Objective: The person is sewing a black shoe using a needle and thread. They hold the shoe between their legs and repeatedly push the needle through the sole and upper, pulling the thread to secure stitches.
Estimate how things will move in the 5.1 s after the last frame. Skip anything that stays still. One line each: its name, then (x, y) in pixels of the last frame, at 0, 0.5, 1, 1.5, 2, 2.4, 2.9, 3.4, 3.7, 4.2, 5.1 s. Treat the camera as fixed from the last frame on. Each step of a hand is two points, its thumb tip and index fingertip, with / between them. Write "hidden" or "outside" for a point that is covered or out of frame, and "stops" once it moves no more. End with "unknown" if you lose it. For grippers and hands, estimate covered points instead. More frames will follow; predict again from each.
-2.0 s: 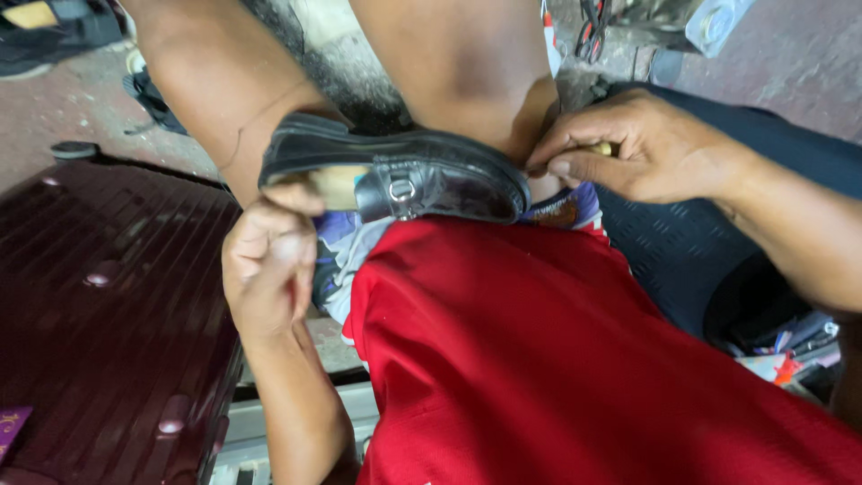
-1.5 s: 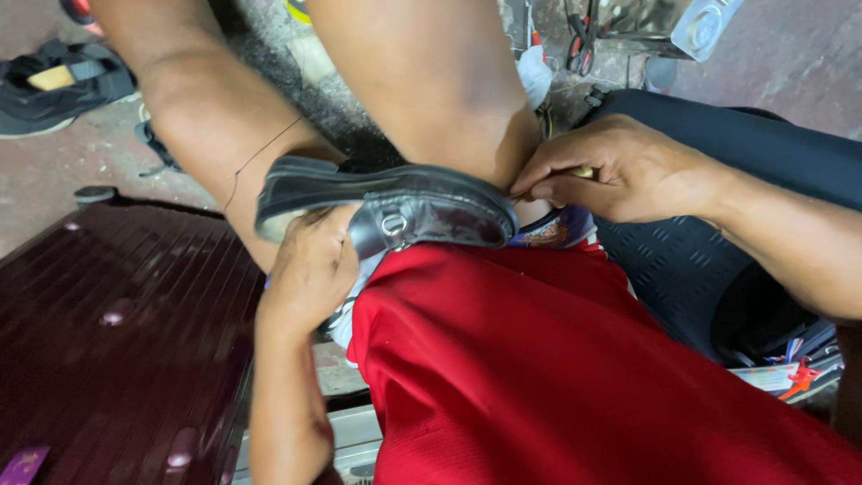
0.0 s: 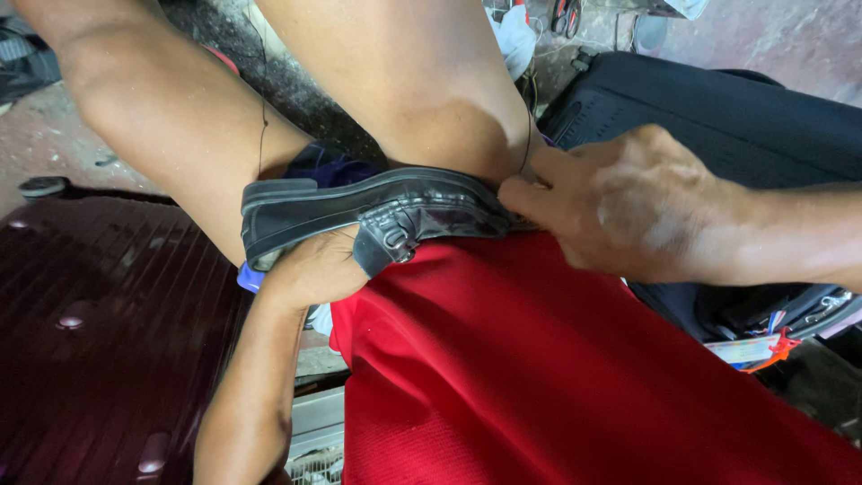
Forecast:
black leather loafer: (377, 216) (372, 211) (367, 210) (366, 206) (359, 209) (368, 203) (364, 206) (349, 214) (355, 210) (375, 201) (323, 198)
wooden-handled sewing awl: hidden hidden hidden hidden hidden hidden (510, 192) (515, 170) (533, 163) (584, 143) (523, 202)
black thread: (263, 128) (262, 121) (262, 129) (265, 134) (262, 143) (272, 129) (282, 134) (294, 140) (484, 182) (504, 177) (474, 186)
left hand: (389, 238)/(402, 225) (390, 224)/(399, 227) (390, 215)/(398, 208) (387, 214)/(394, 208) (385, 220)/(389, 215) (384, 223)/(388, 222) (371, 236)/(376, 225) (357, 248)/(362, 240) (348, 245)/(363, 238) (352, 236)/(340, 215) (449, 180)/(446, 132)
right hand: (565, 219)/(529, 190) (534, 217)/(508, 187) (516, 209)/(486, 175) (515, 197)/(486, 181) (505, 202)/(481, 176) (522, 193)/(508, 177) (506, 220)/(535, 182) (501, 205)/(547, 157) (518, 177)/(572, 152) (556, 181)/(625, 154) (504, 238)/(490, 209)

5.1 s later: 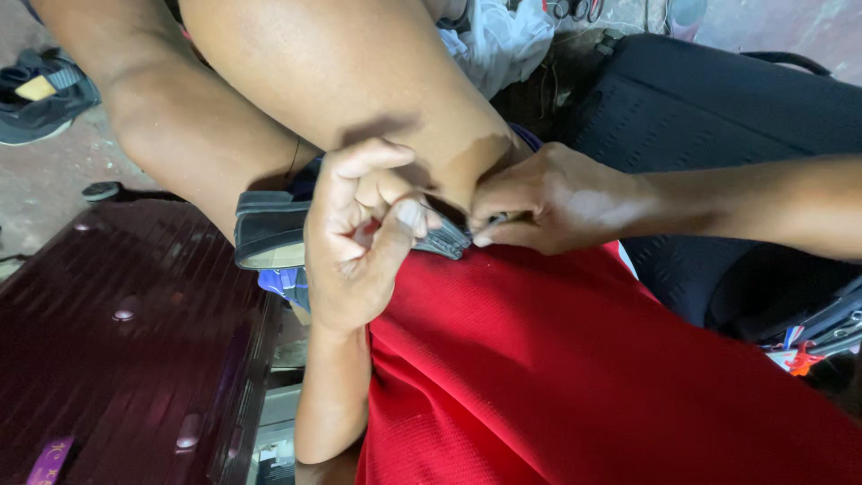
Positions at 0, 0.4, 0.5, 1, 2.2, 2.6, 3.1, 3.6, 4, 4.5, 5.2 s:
black leather loafer: (299, 226) (327, 239) (328, 240) (327, 237) (341, 246) (354, 230) (378, 201) (348, 186) (336, 212) (331, 222) (318, 219)
wooden-handled sewing awl: (501, 216) (542, 156) (521, 174) hidden (534, 182) (495, 206) (521, 148) (470, 111) (468, 163) (464, 177) (454, 164)
black thread: (444, 205) (477, 225) (473, 229) (470, 159) (399, 119) (439, 91) (453, 48) (406, 16) (362, 61) (374, 95) (450, 56)
left hand: (415, 203)/(406, 159) (479, 250)/(472, 151) (492, 256)/(458, 131) (505, 252)/(399, 102) (270, 278)/(274, 274) (342, 266)/(336, 256) (222, 302)/(233, 300) (305, 269)/(306, 254) (377, 256)/(381, 236) (219, 291)/(240, 287) (287, 257)/(294, 260)
right hand: (481, 252)/(470, 223) (512, 204)/(521, 189) (492, 219)/(507, 198) (541, 87)/(545, 71) (507, 223)/(458, 160) (462, 250)/(427, 186) (482, 183)/(461, 136) (438, 142)/(422, 106) (434, 192)/(412, 142) (437, 226)/(400, 155) (428, 213)/(383, 150)

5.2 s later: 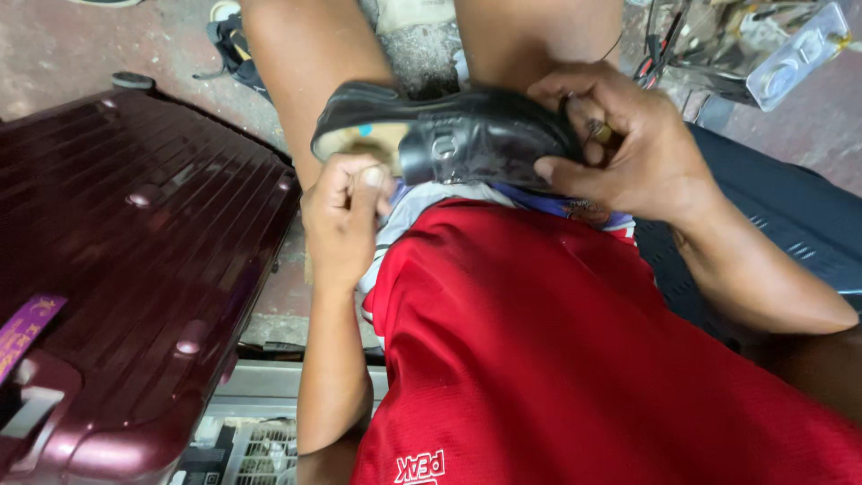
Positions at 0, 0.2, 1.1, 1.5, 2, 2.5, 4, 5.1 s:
black leather loafer: (444, 137) (437, 147) (440, 149) (439, 152) (425, 159) (418, 167) (399, 190) (403, 185)
wooden-handled sewing awl: (597, 129) (594, 132) (582, 148) (577, 166) (601, 145) (626, 122) (583, 105) (508, 252)
black thread: (609, 47) (557, 67) (309, 160) (432, 129) (565, 95) (561, 162) (562, 115) (562, 115)
left hand: (376, 172)/(380, 177) (384, 186)/(354, 217) (375, 177)/(378, 160) (407, 179)/(384, 191) (406, 175)/(409, 181) (394, 192)/(407, 182) (405, 229)/(396, 190) (418, 270)/(394, 180)
right hand: (543, 170)/(540, 95) (530, 194)/(526, 116) (535, 188)/(532, 118) (523, 207)/(522, 117) (555, 228)/(544, 103) (592, 141)/(589, 151) (595, 130)/(569, 122) (563, 263)/(514, 238)

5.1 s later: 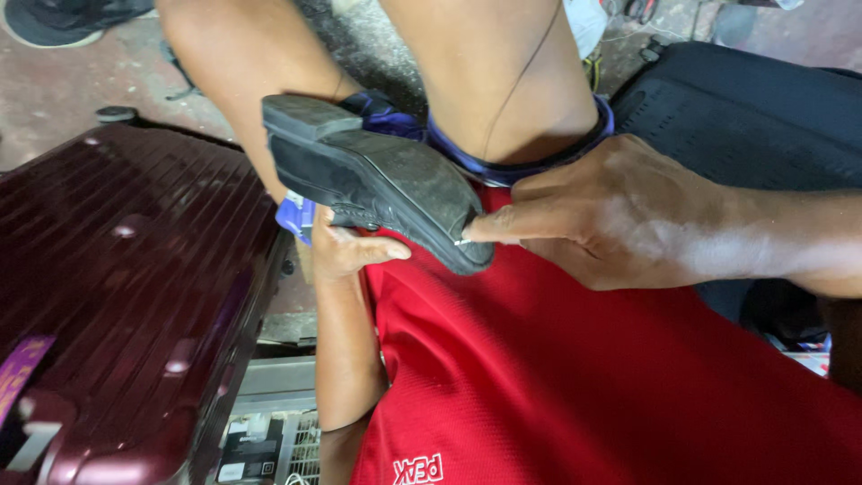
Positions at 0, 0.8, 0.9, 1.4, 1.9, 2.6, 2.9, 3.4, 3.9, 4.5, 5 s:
black leather loafer: (374, 178) (401, 157) (401, 156) (397, 154) (406, 147) (406, 147) (406, 147) (406, 147) (406, 147) (406, 149) (413, 157)
wooden-handled sewing awl: (469, 240) (513, 163) (513, 163) (543, 145) (575, 125) (593, 121) (585, 128) (597, 142) (610, 143) (543, 153) (539, 160)
black thread: (519, 81) (519, 81) (519, 81) (519, 81) (519, 81) (518, 80) (487, 87) (519, 84) (518, 85) (523, 83) (531, 89)
left hand: (403, 262)/(364, 174) (476, 211)/(459, 181) (477, 206)/(460, 179) (445, 187)/(438, 180) (269, 214)/(249, 208) (346, 209)/(330, 203) (256, 211)/(267, 210) (345, 175)/(332, 168) (295, 205)/(293, 201) (366, 171)/(387, 146) (412, 184)/(424, 158)
right hand: (531, 242)/(471, 225) (550, 205)/(502, 175) (546, 204)/(504, 175) (523, 175)/(519, 168) (545, 148)/(532, 144) (576, 150)/(544, 142) (568, 144)/(534, 138) (567, 156)/(541, 146) (578, 158)/(544, 153) (575, 162)/(544, 145) (569, 166)/(549, 156)

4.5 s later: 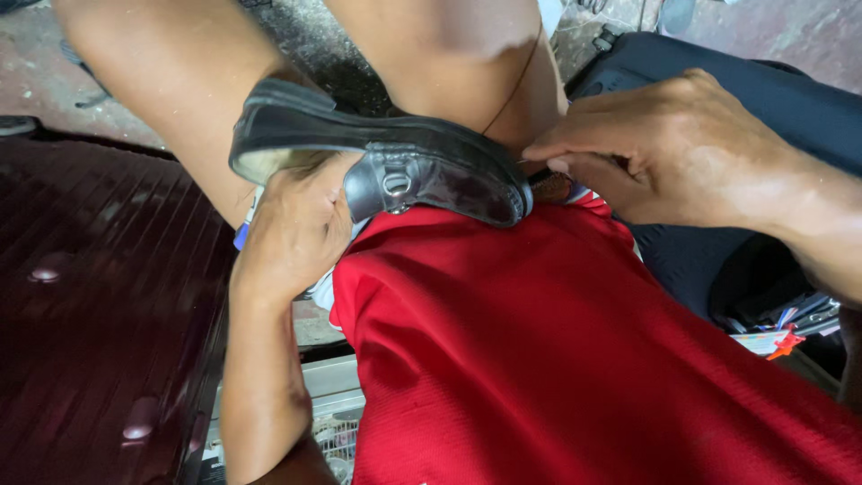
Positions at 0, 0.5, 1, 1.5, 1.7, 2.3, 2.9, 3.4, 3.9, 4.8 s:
black leather loafer: (384, 155) (389, 161) (382, 161) (382, 161) (378, 160) (381, 163) (363, 173) (370, 167) (364, 152) (364, 153)
wooden-handled sewing awl: (536, 160) (532, 167) hidden hidden hidden hidden (514, 166) (622, 99) (602, 132) (606, 110)
black thread: (516, 86) (518, 91) (510, 88) (512, 93) (512, 92) (508, 88) (487, 90) (500, 143) (526, 158) (515, 143)
left hand: (342, 181)/(365, 153) (391, 193)/(403, 163) (398, 188)/(406, 184) (397, 195)/(406, 187) (397, 200)/(410, 186) (388, 197)/(390, 176) (370, 204)/(375, 191) (318, 199)/(326, 179) (528, 172)/(524, 142) (508, 154)/(503, 143)
right hand: (569, 170)/(538, 152) (563, 174)/(542, 164) (537, 173)/(517, 158) (526, 184)/(518, 166) (516, 184)/(522, 170) (531, 177)/(527, 160) (504, 197)/(546, 155) (556, 143)/(634, 120) (566, 178)/(629, 135) (557, 159)/(607, 125)

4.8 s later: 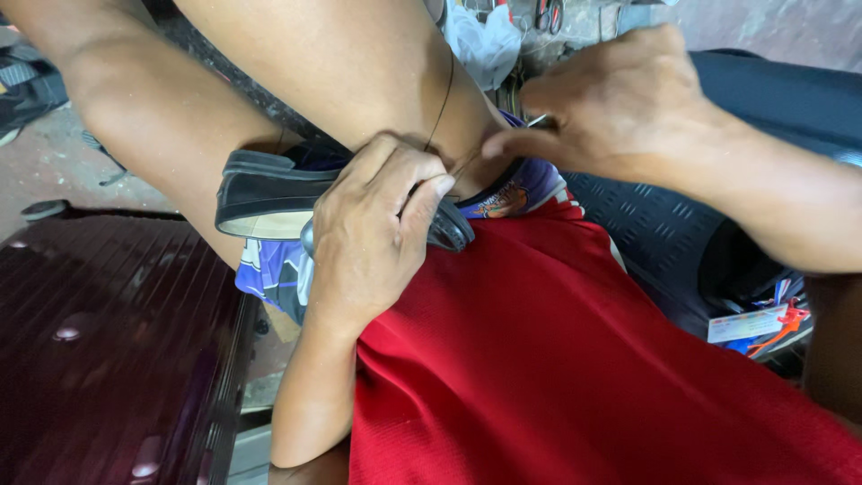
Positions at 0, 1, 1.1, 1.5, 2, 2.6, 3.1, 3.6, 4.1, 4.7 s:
black leather loafer: (317, 199) (314, 233) (314, 236) (333, 231) (331, 206) (357, 202) (357, 202) (348, 208) (345, 211) (348, 203)
wooden-handled sewing awl: (539, 120) (559, 222) (562, 217) (562, 185) (557, 172) (551, 158) (506, 200) (495, 198) stops
black thread: (461, 164) (504, 237) (514, 261) (477, 205) (490, 147) (496, 153) (517, 118) (506, 133) (233, 263) (227, 254)
left hand: (441, 179)/(433, 170) (442, 275)/(466, 235) (461, 292)/(474, 229) (501, 287)/(455, 156) (503, 233)/(441, 91) (309, 234)/(324, 224) (349, 240)/(361, 224) (336, 250)/(320, 260) (180, 296)/(189, 329) (334, 231)/(330, 221)
right hand: (503, 172)/(544, 132) (549, 247)/(543, 260) (542, 251)/(537, 260) (513, 176)/(517, 170) (552, 140)/(528, 124) (534, 189)/(493, 130) (468, 245)/(451, 187) (460, 248)/(428, 189) (464, 241)/(431, 189) (466, 242)/(438, 183)

